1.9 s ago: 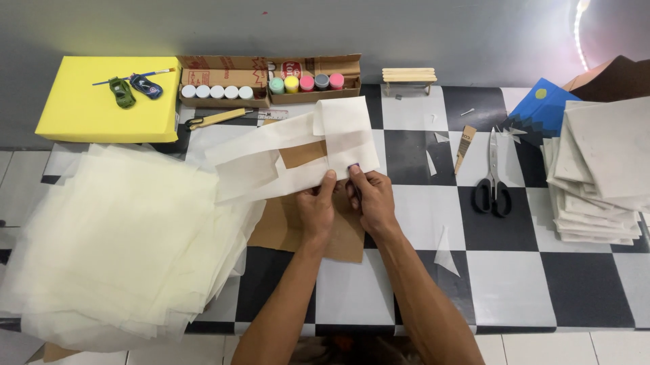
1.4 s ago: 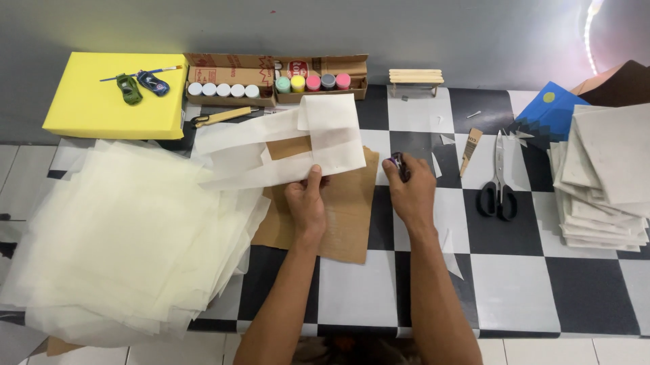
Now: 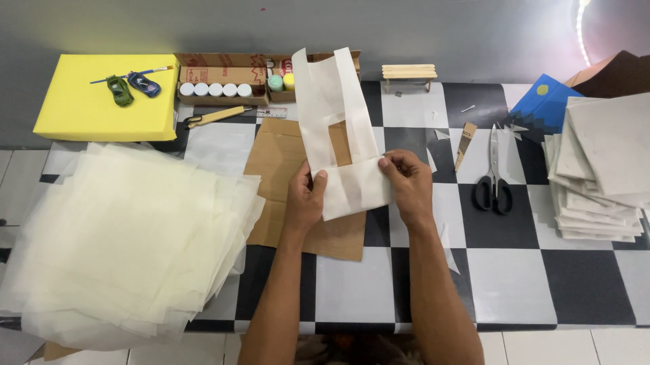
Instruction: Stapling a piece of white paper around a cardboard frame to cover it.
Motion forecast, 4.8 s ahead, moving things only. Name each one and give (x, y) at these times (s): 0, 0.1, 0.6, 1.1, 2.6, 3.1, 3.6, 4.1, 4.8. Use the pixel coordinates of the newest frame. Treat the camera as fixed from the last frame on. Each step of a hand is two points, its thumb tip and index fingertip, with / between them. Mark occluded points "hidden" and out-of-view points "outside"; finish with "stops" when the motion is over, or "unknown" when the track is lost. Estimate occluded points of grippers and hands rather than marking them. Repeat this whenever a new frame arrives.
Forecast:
white paper-covered cardboard frame: (340, 140) (341, 139) (367, 117) (364, 124) (356, 129) (372, 124) (372, 124) (326, 111) (345, 114)
purple stapler: hidden hidden hidden (420, 186) (420, 186) (420, 186) (420, 186) (404, 169) (346, 183)
left hand: (325, 170)/(331, 162) (324, 169)/(330, 159) (299, 178)/(340, 149) (356, 181)/(342, 161) (349, 172)/(340, 166) (357, 177)/(346, 166) (355, 175)/(344, 165) (320, 158)/(306, 153) (335, 165)/(321, 159)
right hand: (379, 157)/(381, 160) (378, 160)/(379, 164) (394, 153)/(391, 160) (367, 161)/(374, 159) (368, 159)/(394, 138) (367, 162)/(368, 170) (364, 164)/(365, 171) (386, 172)/(415, 157) (333, 190)/(343, 175)

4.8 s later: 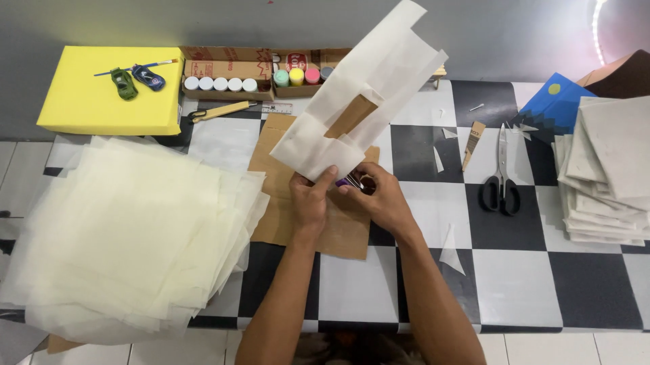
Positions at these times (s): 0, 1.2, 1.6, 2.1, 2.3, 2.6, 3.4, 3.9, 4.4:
white paper-covered cardboard frame: (351, 112) (362, 116) (340, 115) (352, 116) (376, 129) (386, 149) (355, 184) (353, 185) (354, 210)
purple stapler: (352, 182) (360, 182) (396, 164) (427, 176) stops
left hand: (341, 163)/(327, 157) (353, 172)/(345, 161) (330, 161)/(319, 155) (341, 167)/(328, 156) (363, 186)/(346, 160) (279, 173)/(331, 145) (330, 167)/(329, 173) (339, 168)/(333, 164) (335, 174)/(328, 174)
right hand: (338, 188)/(349, 173) (352, 176)/(355, 191) (384, 163)/(395, 155) (407, 154)/(421, 140) (406, 152)/(403, 140) (415, 156)/(412, 150) (376, 167)/(375, 169) (372, 164)/(376, 165) (373, 170)/(375, 173)

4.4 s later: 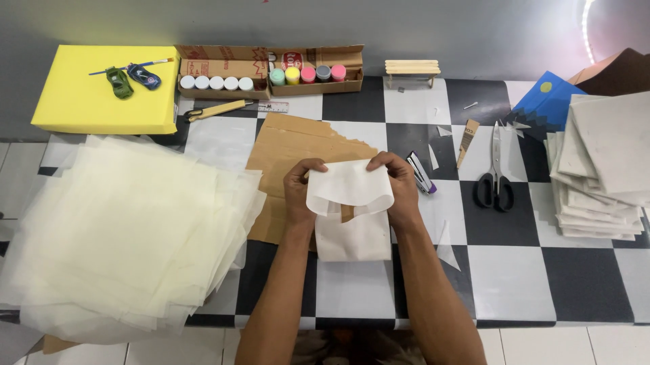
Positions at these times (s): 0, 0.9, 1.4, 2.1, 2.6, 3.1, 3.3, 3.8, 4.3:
white paper-covered cardboard frame: (350, 208) (338, 195) (335, 193) (345, 176) (355, 160) (366, 143) (376, 131) (349, 144) (347, 145)
left hand: (331, 172)/(324, 172) (314, 163)/(306, 169) (314, 167)/(304, 170) (292, 162)/(292, 143) (314, 162)/(315, 169) (304, 160)/(301, 150) (337, 166)/(299, 152) (366, 180)/(355, 173) (360, 179)/(356, 177)
right hand: (369, 168)/(371, 171) (363, 170)/(369, 171) (355, 179)/(364, 176) (365, 169)/(369, 155) (379, 159)/(387, 147) (392, 154)/(400, 142) (396, 150)/(406, 136) (364, 162)/(379, 145) (361, 165)/(373, 145)

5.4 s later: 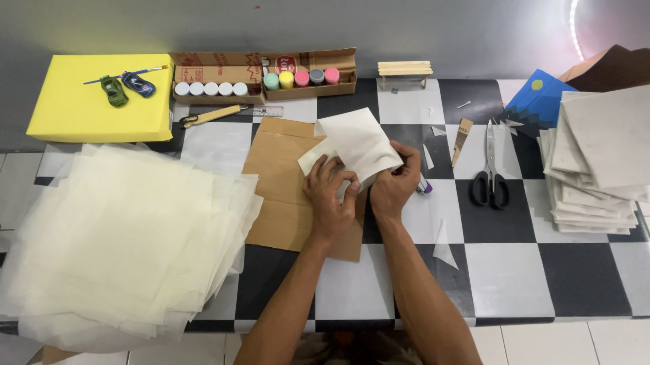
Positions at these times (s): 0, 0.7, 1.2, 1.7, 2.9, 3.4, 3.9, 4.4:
white paper-covered cardboard frame: (350, 150) (353, 149) (353, 149) (364, 145) (333, 135) (302, 131) (300, 128) (318, 133)
purple stapler: (422, 181) (422, 181) (422, 181) (422, 181) (422, 181) (400, 164) (380, 157) (337, 182)
left hand: (359, 181)/(357, 183) (359, 181)/(357, 183) (355, 180)/(353, 185) (363, 185)/(346, 171) (340, 169)/(340, 176) (315, 158)/(313, 162) (313, 158)/(309, 160) (326, 162)/(325, 166)
right hand: (386, 158)/(392, 146) (388, 155)/(382, 151) (373, 180)/(371, 150) (378, 158)/(377, 155) (364, 160)/(360, 162) (392, 172)/(412, 153) (374, 162)/(387, 145) (338, 172)/(336, 172)

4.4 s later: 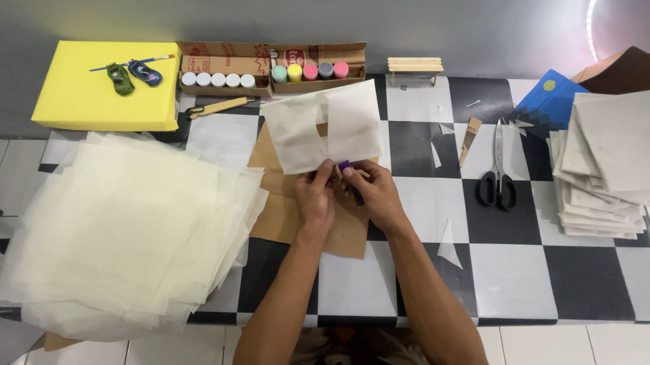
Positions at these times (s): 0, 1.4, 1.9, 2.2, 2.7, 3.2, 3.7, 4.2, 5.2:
white paper-covered cardboard frame: (325, 129) (332, 132) (334, 133) (337, 132) (341, 131) (336, 129) (321, 128) (334, 153) (345, 149)
purple stapler: (349, 178) (350, 180) (351, 179) (353, 178) (359, 176) (360, 182) (416, 157) (423, 169) (423, 169)
left hand: (333, 158)/(331, 162) (341, 163)/(339, 169) (343, 162)/(338, 168) (346, 162)/(339, 163) (343, 161)/(336, 155) (328, 153)/(322, 157) (315, 153)/(314, 151) (295, 157)/(309, 154) (368, 176)/(361, 184)
right hand: (344, 168)/(342, 169) (343, 164)/(339, 173) (347, 163)/(345, 173) (348, 163)/(348, 173) (356, 163)/(354, 177) (351, 165)/(345, 171) (402, 159)/(421, 144) (415, 149)/(419, 137) (382, 156)/(377, 160)

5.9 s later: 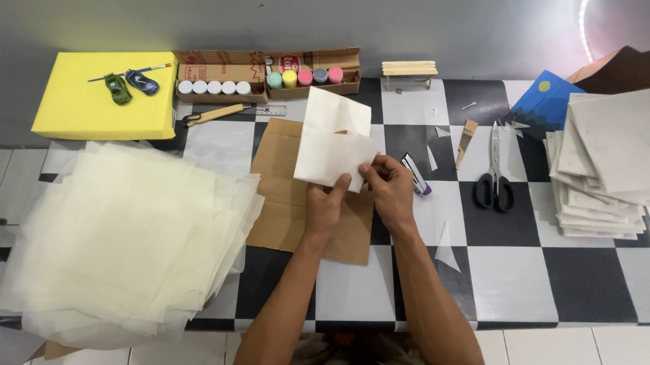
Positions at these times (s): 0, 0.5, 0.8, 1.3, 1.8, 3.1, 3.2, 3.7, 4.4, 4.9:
left hand: (352, 168)/(341, 160) (352, 171)/(340, 156) (327, 158)/(338, 153) (304, 159)/(326, 148) (306, 157)/(331, 149) (345, 167)/(336, 155) (346, 167)/(337, 156) (355, 163)/(347, 154) (348, 172)/(342, 161) (346, 171)/(342, 165)
right hand: (358, 165)/(362, 161) (365, 163)/(363, 161) (337, 184)/(349, 170) (338, 173)/(333, 165) (340, 172)/(347, 156) (351, 167)/(347, 177) (352, 164)/(349, 172) (364, 162)/(366, 163) (367, 158)/(370, 156) (365, 160)/(372, 156)

